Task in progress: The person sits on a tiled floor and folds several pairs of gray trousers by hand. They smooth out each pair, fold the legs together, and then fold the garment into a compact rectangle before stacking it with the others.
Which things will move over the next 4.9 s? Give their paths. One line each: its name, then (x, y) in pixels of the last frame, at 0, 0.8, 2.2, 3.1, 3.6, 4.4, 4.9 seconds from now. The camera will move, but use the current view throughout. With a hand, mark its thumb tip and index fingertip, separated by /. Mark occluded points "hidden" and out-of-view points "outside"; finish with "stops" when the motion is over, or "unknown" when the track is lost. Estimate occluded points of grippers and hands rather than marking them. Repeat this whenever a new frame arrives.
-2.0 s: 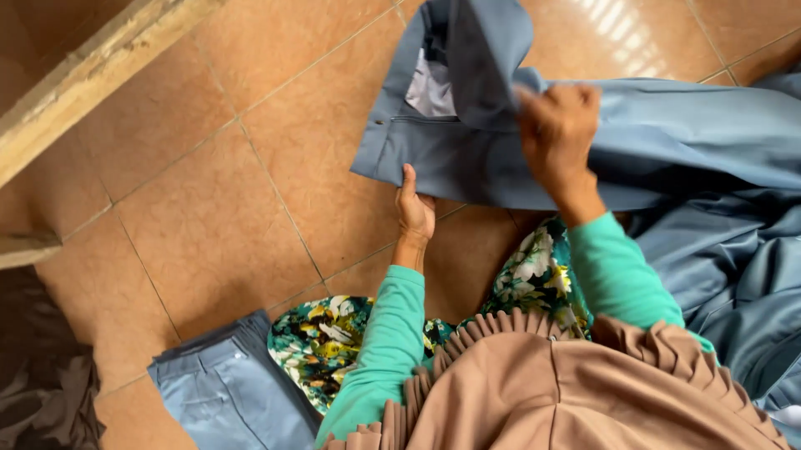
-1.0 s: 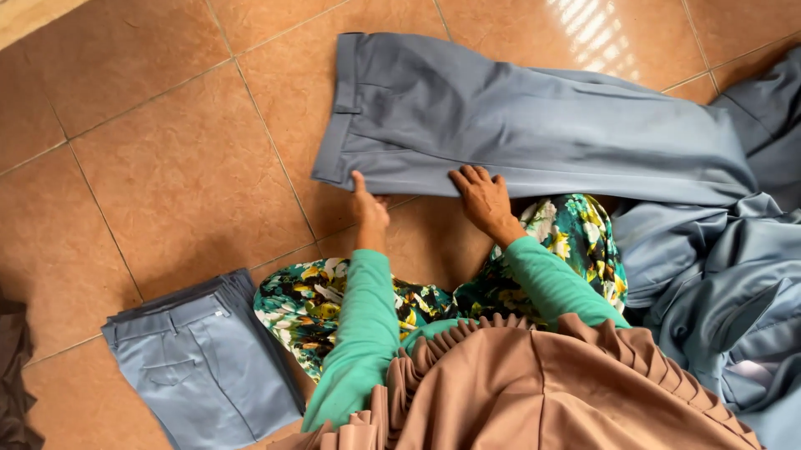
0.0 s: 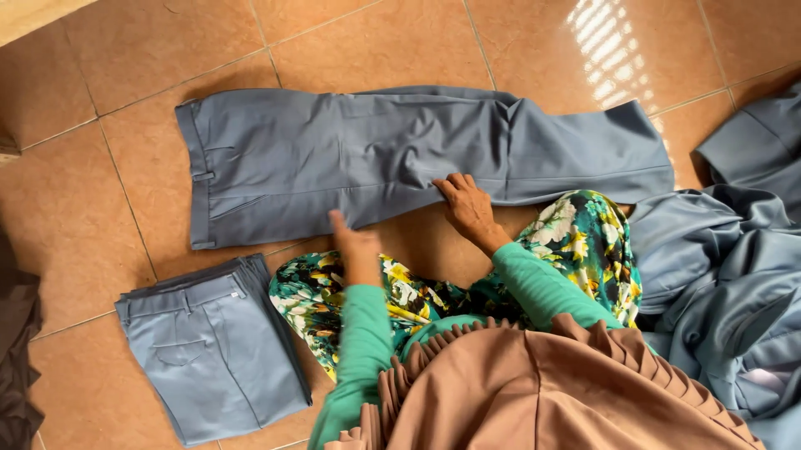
gray trousers: (419, 156) (348, 170) (338, 172) (346, 157) (380, 163) stops
left hand: (326, 207)/(349, 216) (260, 214)/(275, 217) (314, 215)/(311, 217) (299, 223)/(293, 231) (335, 213)/(355, 231) (298, 200)/(286, 215) (313, 212)/(295, 226)
right hand: (444, 203)/(436, 186) (472, 219)/(458, 202) (459, 168)/(469, 170) (483, 138)/(487, 122) (546, 145)/(552, 140) (533, 177)/(539, 171) (530, 164)/(560, 161)

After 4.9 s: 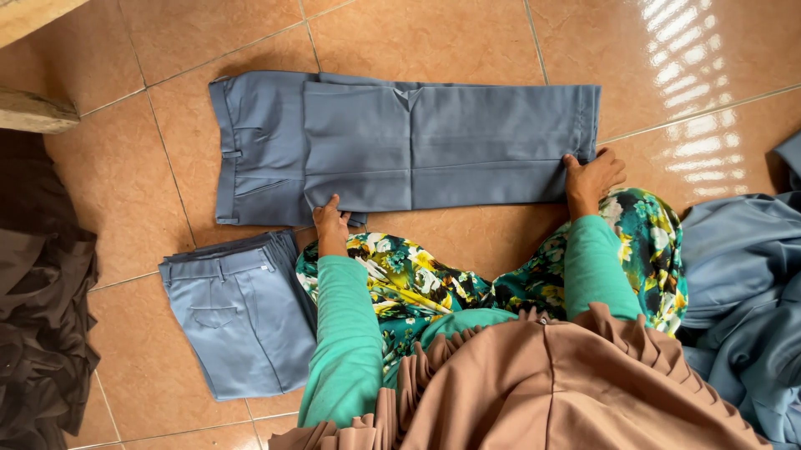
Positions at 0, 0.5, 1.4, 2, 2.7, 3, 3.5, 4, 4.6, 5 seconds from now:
gray trousers: (400, 148) (406, 144) (519, 121) (430, 127) (503, 122) (471, 120) (458, 131) (458, 135) (375, 177) (454, 145)
left hand: (336, 191)/(319, 204) (327, 169)/(318, 182) (440, 162)/(442, 161) (432, 170)/(416, 145) (409, 170)/(410, 153) (406, 166)/(413, 163) (391, 187)/(381, 180) (415, 203)/(389, 202) (394, 184)/(382, 163) (473, 232)/(467, 260)

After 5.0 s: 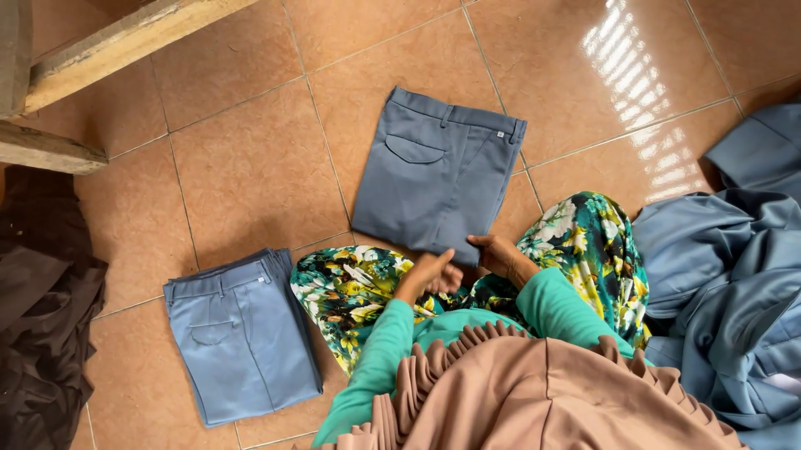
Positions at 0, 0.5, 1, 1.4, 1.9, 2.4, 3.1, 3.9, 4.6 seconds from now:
gray trousers: (438, 175) (435, 182) (355, 236) (156, 366) (217, 365) (223, 324) stops
gray trousers: hidden hidden hidden hidden hidden hidden hidden (776, 352) (683, 322)
left hand: (456, 244)/(454, 272) (436, 238)/(425, 241) (315, 264)/(321, 253) (217, 432)/(202, 418) (286, 409)/(281, 415) (249, 403)/(207, 430) (365, 203)/(337, 188) (687, 320)/(698, 298) (548, 179)/(543, 168)
right hand: (466, 235)/(462, 236) (475, 220)/(470, 224) (436, 158)/(449, 150) (214, 233)/(204, 200) (262, 278)/(252, 258) (261, 271)/(247, 253) (416, 191)/(421, 161) outside (531, 254)/(522, 229)

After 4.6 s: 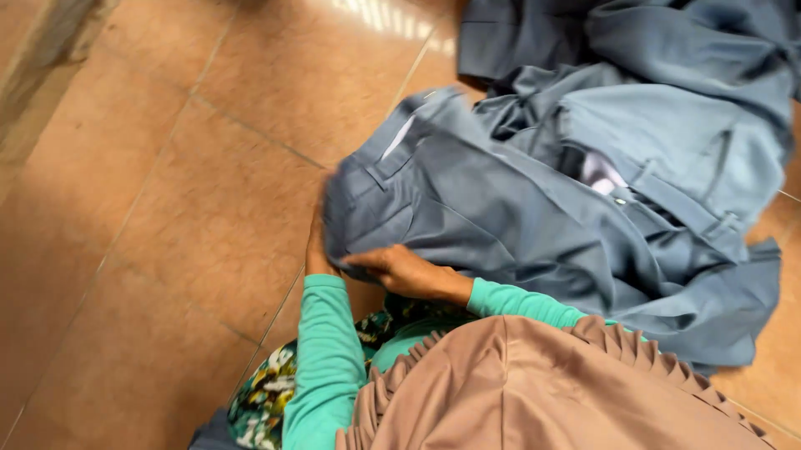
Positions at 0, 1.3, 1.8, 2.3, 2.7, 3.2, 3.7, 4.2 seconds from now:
gray trousers: (513, 225) (434, 241) (432, 239) (426, 221) (364, 92) (315, 222) (291, 253) (230, 299)
left hand: (345, 193)/(340, 183) (336, 232)/(308, 189) (325, 191)/(320, 177) (247, 162)/(240, 147) (103, 197)/(112, 183) (189, 401)/(188, 385) (258, 286)/(291, 281) (151, 373)/(177, 350)
right hand: (367, 272)/(342, 261) (378, 163)/(367, 163) (383, 214)/(389, 190) (480, 197)/(483, 195) (417, 19)/(430, 27) (334, 245)/(336, 247) (292, 294)/(294, 289) (342, 219)/(340, 220)

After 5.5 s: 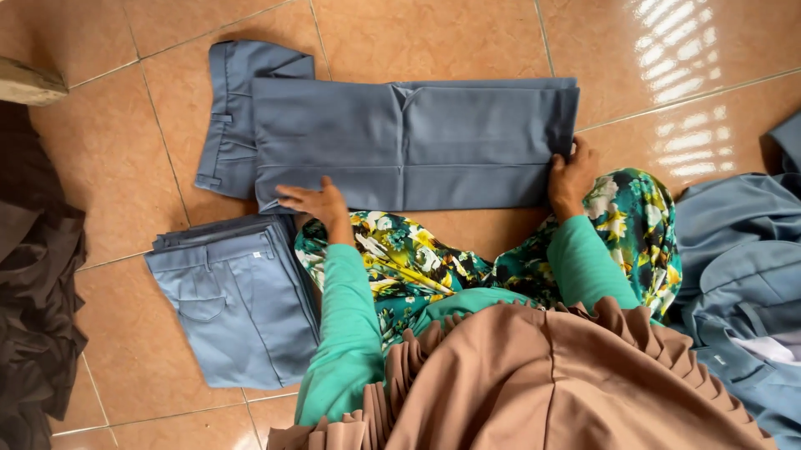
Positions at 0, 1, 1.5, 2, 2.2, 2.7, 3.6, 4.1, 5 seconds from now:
gray trousers: (388, 140) (391, 142) (394, 137) (392, 138) (393, 136) (468, 126) (386, 122) (448, 113) (474, 122)
left hand: (328, 181)/(283, 187) (432, 208)/(430, 203) (432, 205)/(426, 195) (423, 207)/(413, 192) (421, 204)/(411, 185) (465, 203)/(467, 182) (385, 158)/(382, 165) (393, 183)/(384, 171) (437, 181)/(421, 185)
right hand: (555, 158)/(572, 138) (549, 158)/(574, 133) (543, 123)/(554, 122) (548, 151)/(580, 142) (544, 148)/(563, 149) (700, 62)/(720, 34) (525, 152)/(548, 133) (606, 106)/(623, 95) (480, 220)/(476, 168)

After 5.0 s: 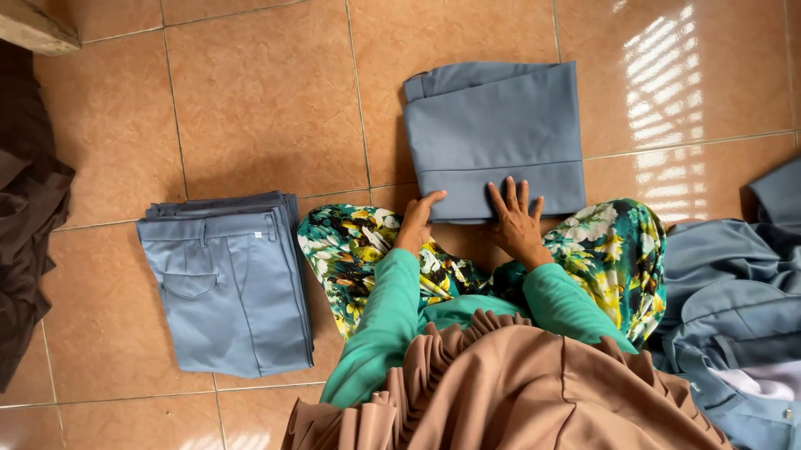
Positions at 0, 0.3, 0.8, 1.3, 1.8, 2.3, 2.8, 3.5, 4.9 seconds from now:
gray trousers: (494, 141) (447, 157) (455, 141) (459, 145) (432, 187) (179, 280) (226, 292) (227, 285) (227, 285)
left hand: (452, 191)/(433, 194) (408, 189)/(404, 180) (481, 171)/(481, 167) (453, 197)/(442, 197) (413, 221)/(392, 202) (202, 365)/(172, 356) (259, 365)/(245, 378) (225, 335)/(182, 345) (528, 171)/(522, 142)
right hand: (486, 234)/(489, 184) (494, 229)/(479, 189) (489, 197)/(483, 202) (491, 205)/(486, 206) (495, 154)/(504, 158) (236, 188)/(241, 163) (259, 241)/(268, 215) (269, 223)/(252, 191) (563, 163)/(593, 136)

